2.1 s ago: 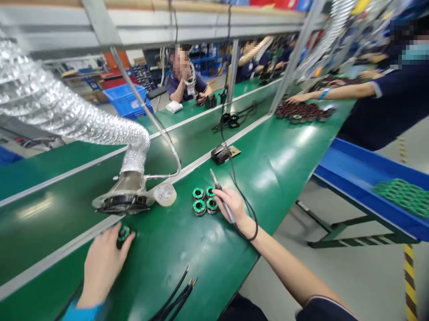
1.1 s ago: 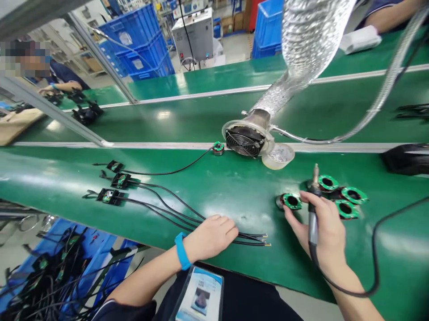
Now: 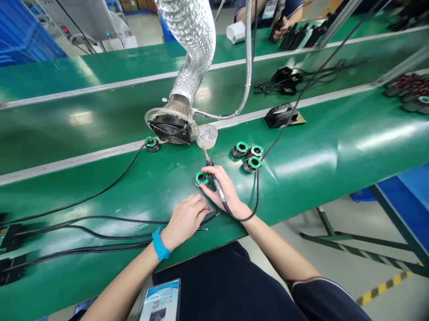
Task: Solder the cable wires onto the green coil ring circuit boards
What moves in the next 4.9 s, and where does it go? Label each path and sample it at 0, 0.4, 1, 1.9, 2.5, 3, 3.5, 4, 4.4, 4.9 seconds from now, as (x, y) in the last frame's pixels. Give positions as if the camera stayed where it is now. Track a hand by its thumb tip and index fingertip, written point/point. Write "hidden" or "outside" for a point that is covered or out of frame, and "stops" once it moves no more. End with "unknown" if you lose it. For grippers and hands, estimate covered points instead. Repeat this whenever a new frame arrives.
soldering iron: (217, 185) (221, 188) (218, 185) (213, 192) (233, 199) (242, 205) (245, 203) (242, 203) (242, 201) (238, 204)
green coil ring: (202, 179) (206, 179) (195, 180) (195, 183) (192, 189) stops
black cable with housing: (111, 218) (112, 219) (108, 217) (104, 220) (101, 217) stops
left hand: (207, 210)/(205, 213) (205, 212)/(205, 216) (194, 187)/(192, 189) (188, 181)/(189, 186) (191, 186)/(191, 191) stops
right hand: (204, 184)/(202, 171) (205, 186)/(206, 171) (198, 183)/(199, 171) (192, 191)/(200, 177) (219, 191)/(213, 185) (225, 193)/(214, 196) (228, 193)/(217, 193) (224, 192)/(214, 194) (226, 191)/(215, 192) (221, 192)/(211, 197)

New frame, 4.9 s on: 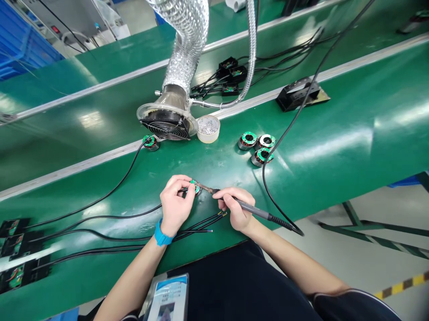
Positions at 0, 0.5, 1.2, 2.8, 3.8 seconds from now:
soldering iron: (245, 206) (251, 205) (262, 203) (276, 179) (262, 178)
green coil ring: (194, 187) (194, 187) (197, 187) (163, 149) (163, 149)
black cable with housing: (113, 217) (112, 217) (116, 216) (144, 185) (144, 185)
bunch of black cables with housings: (241, 74) (241, 74) (241, 74) (241, 74) (202, 73)
left hand: (193, 185)/(194, 190) (194, 184)/(195, 191) (193, 184)/(195, 192) (33, 215)/outside (166, 111)/(163, 104)
right hand: (225, 193)/(214, 198) (229, 191)/(217, 197) (246, 190)/(232, 189) (268, 173)/(261, 166) (256, 167)/(251, 160)

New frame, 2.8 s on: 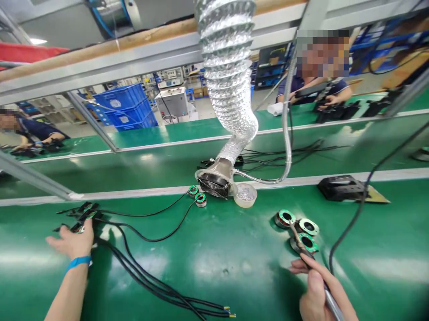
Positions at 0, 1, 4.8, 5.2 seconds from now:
soldering iron: (322, 284) (303, 274) (166, 279) (155, 282)
bunch of black cables with housings: (251, 160) (246, 159) (103, 286) (103, 284)
left hand: (92, 219)/(67, 222) (209, 169)/(208, 163) (6, 273)/(13, 265) outside/(10, 259)
right hand: (310, 270)/(301, 257) (294, 255)/(288, 244) (163, 284)/(145, 275) (160, 288)/(142, 280)

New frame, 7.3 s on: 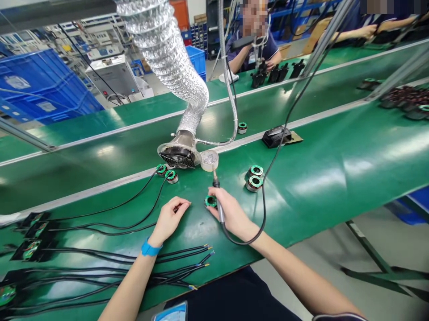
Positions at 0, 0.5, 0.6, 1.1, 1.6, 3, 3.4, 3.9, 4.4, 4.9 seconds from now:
soldering iron: (219, 203) (205, 208) (201, 208) (218, 215) (229, 225) (233, 221) (230, 221) (228, 222) (233, 223) (228, 223)
green coil ring: (212, 202) (196, 207) (190, 209) (187, 211) (187, 211) (188, 211) (188, 212) stops
black cable with housing: (117, 234) (110, 233) (109, 234) (109, 239) (112, 236) (114, 235) (115, 234) (115, 234) stops
left hand: (189, 204)/(190, 207) (184, 208)/(182, 213) (183, 209)/(182, 213) (187, 209)/(188, 213) (187, 209)/(188, 213) (186, 209)/(188, 213) (186, 209)/(187, 213) (185, 209)/(187, 213) (185, 209)/(187, 214) (184, 212)/(185, 216)
right hand: (211, 205)/(208, 197) (193, 212)/(194, 203) (189, 215)/(189, 203) (209, 208)/(207, 192) (216, 215)/(205, 217) (224, 213)/(212, 212) (219, 211)/(208, 212) (216, 213)/(205, 214) (220, 214)/(208, 213) (214, 215)/(203, 215)

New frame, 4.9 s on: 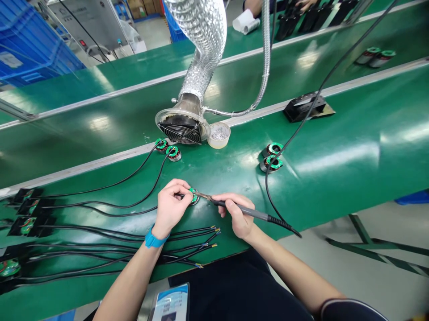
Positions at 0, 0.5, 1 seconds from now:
right hand: (227, 199)/(213, 199) (229, 195)/(215, 196) (239, 200)/(223, 197)

